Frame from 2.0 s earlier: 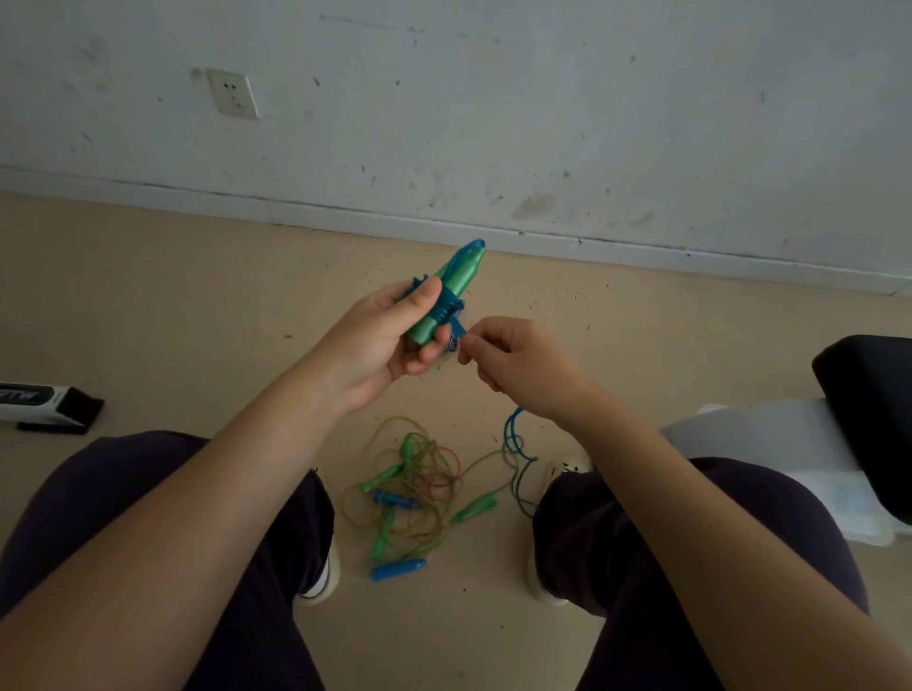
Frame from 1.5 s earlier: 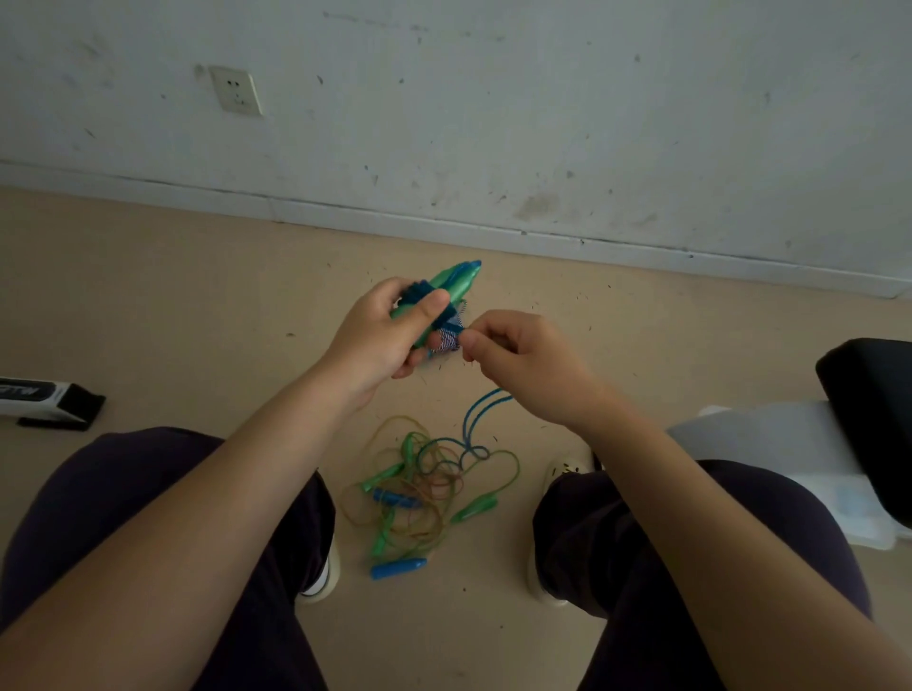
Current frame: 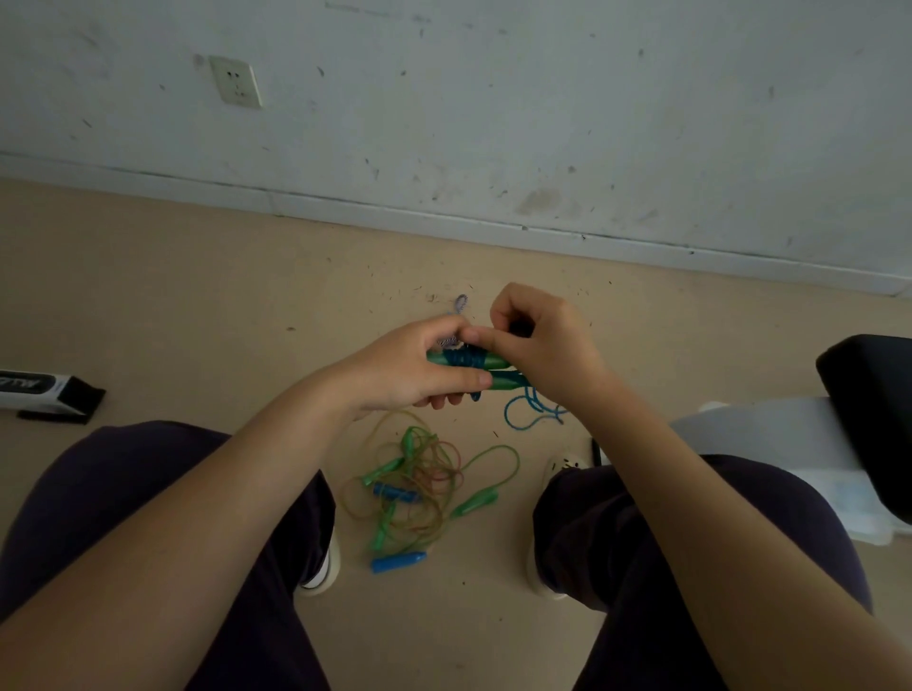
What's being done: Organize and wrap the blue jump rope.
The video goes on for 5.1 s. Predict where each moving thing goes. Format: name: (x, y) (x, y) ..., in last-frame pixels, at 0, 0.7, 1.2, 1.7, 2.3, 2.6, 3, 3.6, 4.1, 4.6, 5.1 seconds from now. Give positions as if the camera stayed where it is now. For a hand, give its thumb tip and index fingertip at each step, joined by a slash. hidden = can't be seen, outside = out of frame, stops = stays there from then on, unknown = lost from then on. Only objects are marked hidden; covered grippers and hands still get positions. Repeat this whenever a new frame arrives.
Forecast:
blue jump rope with green handles: (467, 362) (466, 325) (469, 336) (459, 316) (429, 298) (464, 366) (465, 365) (443, 294) (439, 322) (459, 365) (460, 369)
left hand: (491, 376)/(481, 356) (486, 337)/(490, 288) (502, 354)/(491, 350) (480, 333)/(480, 294) (447, 304)/(443, 293) (478, 389)/(493, 355) (497, 374)/(497, 350) (473, 309)/(462, 276) (457, 348)/(457, 315) (472, 401)/(491, 363) (485, 387)/(489, 370)
right hand: (466, 333)/(505, 337) (479, 318)/(482, 315) (479, 311)/(477, 322) (474, 308)/(467, 312) (471, 325)/(484, 352) (477, 330)/(477, 342) (468, 335)/(491, 321) (471, 321)/(470, 323) (468, 338)/(478, 356) (469, 358)/(499, 337) (464, 355)/(492, 347)

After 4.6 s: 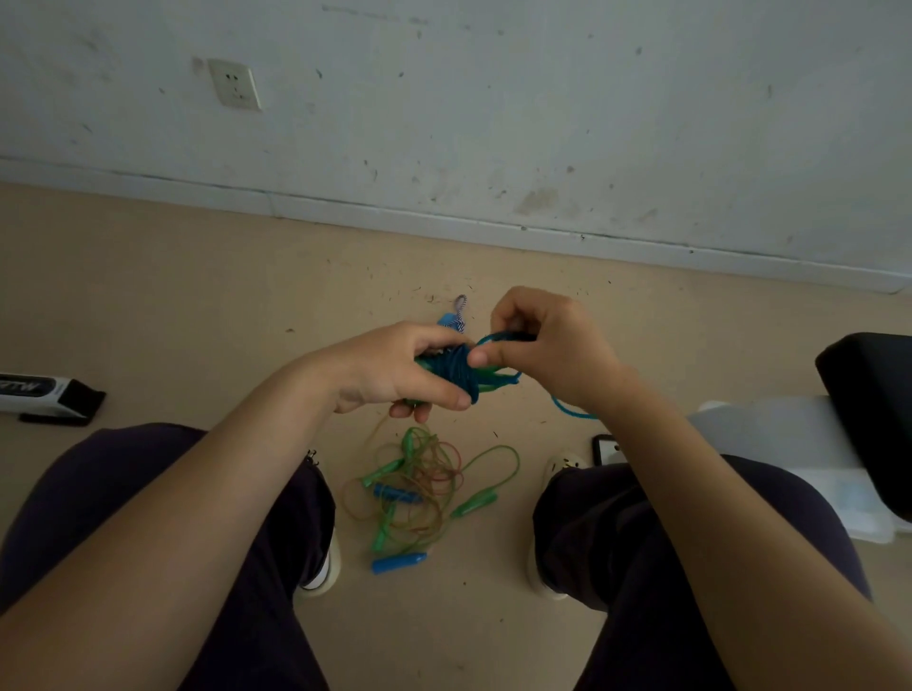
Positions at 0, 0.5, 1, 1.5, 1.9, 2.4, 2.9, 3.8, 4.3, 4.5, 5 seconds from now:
blue jump rope with green handles: (456, 366) (458, 370) (459, 381) (460, 353) (452, 342) (428, 295) (437, 329) (463, 361) (441, 315) (433, 309) (432, 308)
left hand: (470, 402)/(489, 364) (482, 387)/(486, 371) (485, 414)/(482, 385) (484, 388)/(485, 353) (481, 368)/(484, 312) (455, 291)/(448, 291) (465, 326)/(457, 306) (497, 370)/(499, 353) (469, 304)/(469, 284) (453, 286)/(449, 279) (446, 284)/(447, 279)
right hand: (466, 359)/(496, 338) (461, 356)/(489, 347) (469, 350)/(476, 344) (474, 323)/(486, 317) (468, 314)/(463, 335) (484, 326)/(462, 328) (472, 346)/(478, 367) (471, 339)/(510, 320) (496, 289)/(473, 311) (493, 308)/(484, 306) (479, 324)/(490, 332)

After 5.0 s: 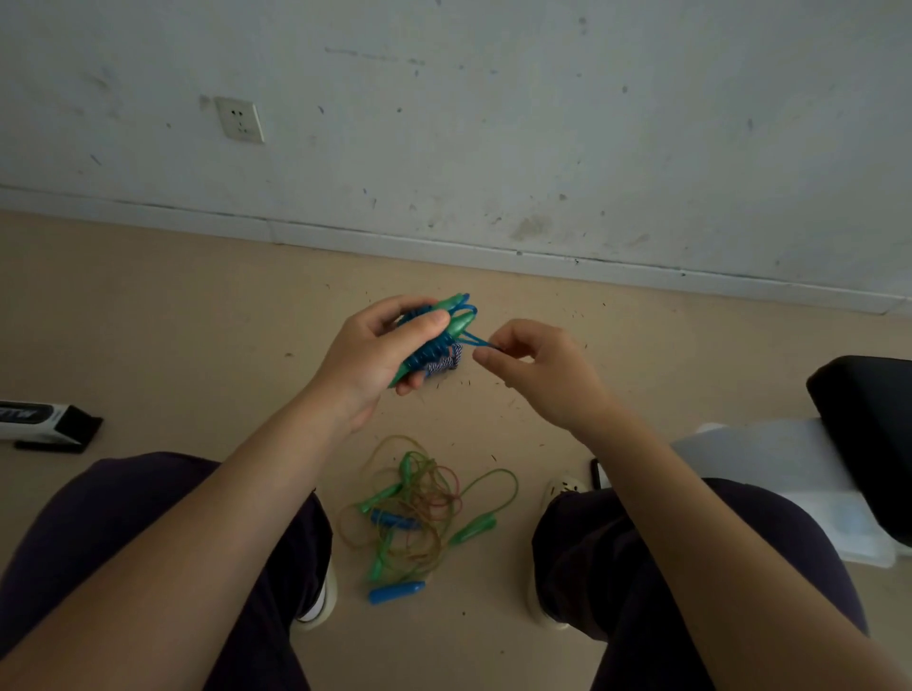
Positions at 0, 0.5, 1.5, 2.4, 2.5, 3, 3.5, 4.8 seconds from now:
blue jump rope with green handles: (429, 336) (435, 345) (439, 362) (434, 363) (436, 365) (436, 365) (437, 366) (432, 380)
left hand: (443, 314)/(444, 308) (457, 322)/(455, 314) (461, 334)/(468, 331) (455, 330)/(468, 342) (457, 332)/(471, 343) (458, 328)/(472, 342) (463, 337)/(465, 332) (471, 379)/(461, 358)
right hand: (475, 352)/(486, 359) (514, 306)/(515, 315) (506, 314)/(506, 316) (498, 327)/(495, 308) (491, 332)/(490, 316) (491, 336)/(492, 329) (484, 338)/(481, 316) (475, 379)/(476, 373)

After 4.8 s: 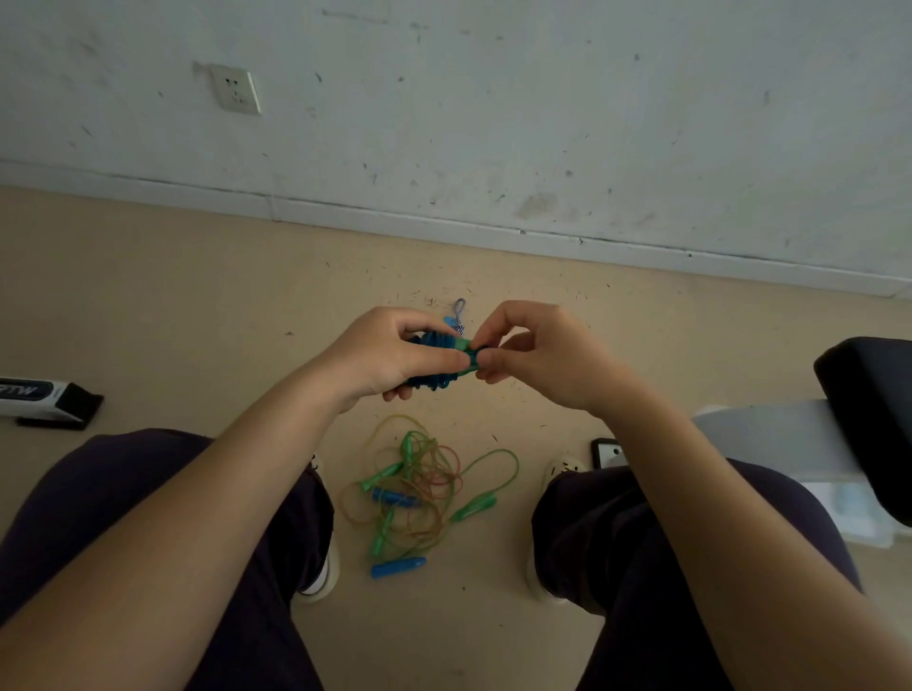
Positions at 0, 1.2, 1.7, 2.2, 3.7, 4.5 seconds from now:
blue jump rope with green handles: (435, 358) (437, 340) (438, 346) (437, 350) (458, 350) (464, 311)
left hand: (474, 356)/(464, 335) (468, 321)/(463, 312) (472, 320)/(472, 318) (474, 338)/(460, 325) (476, 360)/(471, 337) (441, 328)/(429, 302)
right hand: (478, 357)/(479, 351) (507, 298)/(501, 300) (494, 324)/(494, 317) (474, 329)/(474, 318) (499, 300)/(495, 308) (530, 276)/(521, 301)

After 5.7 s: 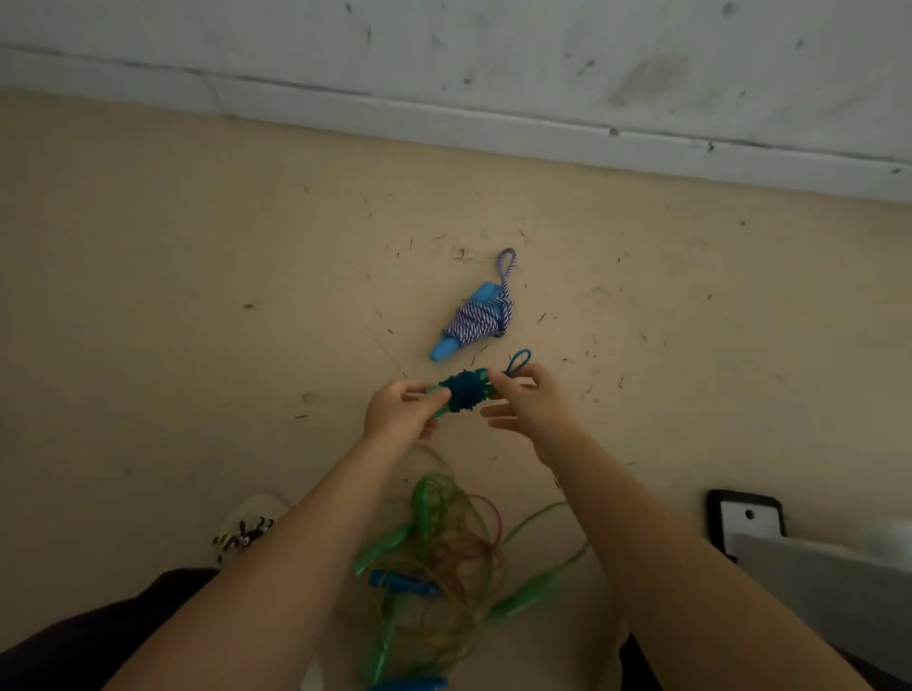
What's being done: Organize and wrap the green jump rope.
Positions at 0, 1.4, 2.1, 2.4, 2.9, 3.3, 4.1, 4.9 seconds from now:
tangled green and pink jump ropes: (432, 570) (470, 567) hidden hidden hidden hidden hidden hidden
left hand: (445, 389)/(433, 389) (440, 509)/(430, 502) unknown
right hand: (487, 372)/(499, 380) (538, 547)/(544, 544) unknown

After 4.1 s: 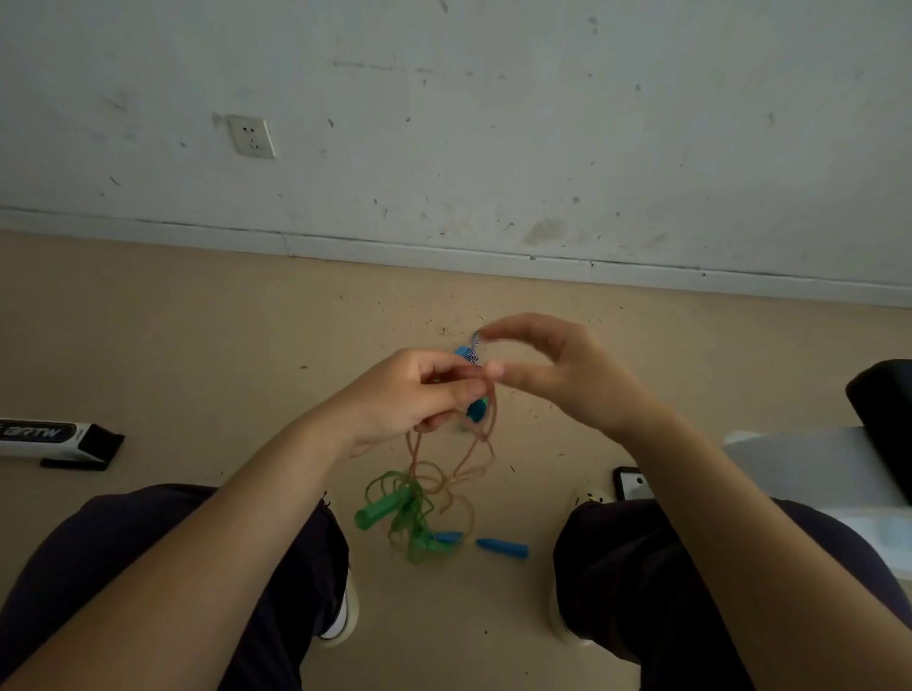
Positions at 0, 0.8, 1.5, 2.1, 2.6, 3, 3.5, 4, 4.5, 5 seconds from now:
tangled green and pink jump ropes: (425, 496) (420, 488) (455, 467) (442, 493) (442, 474) (444, 473) (446, 482) (420, 476) (420, 463) (433, 446)
left hand: (489, 382)/(495, 386) (462, 382)/(445, 382) (442, 339)/(447, 332) (481, 374)/(476, 355) (475, 363)/(466, 369) (481, 365)/(481, 353) (478, 384)/(480, 372) (465, 393)/(468, 385) (452, 387)/(461, 378) (443, 365)/(437, 366)
right hand: (481, 368)/(479, 333) (475, 381)/(488, 387) (480, 367)/(483, 378) (486, 357)/(483, 360) (503, 334)/(495, 334) (514, 325)/(505, 339) (481, 357)/(482, 364) (503, 341)/(517, 357) (513, 329)/(514, 343) (512, 334)/(508, 306)

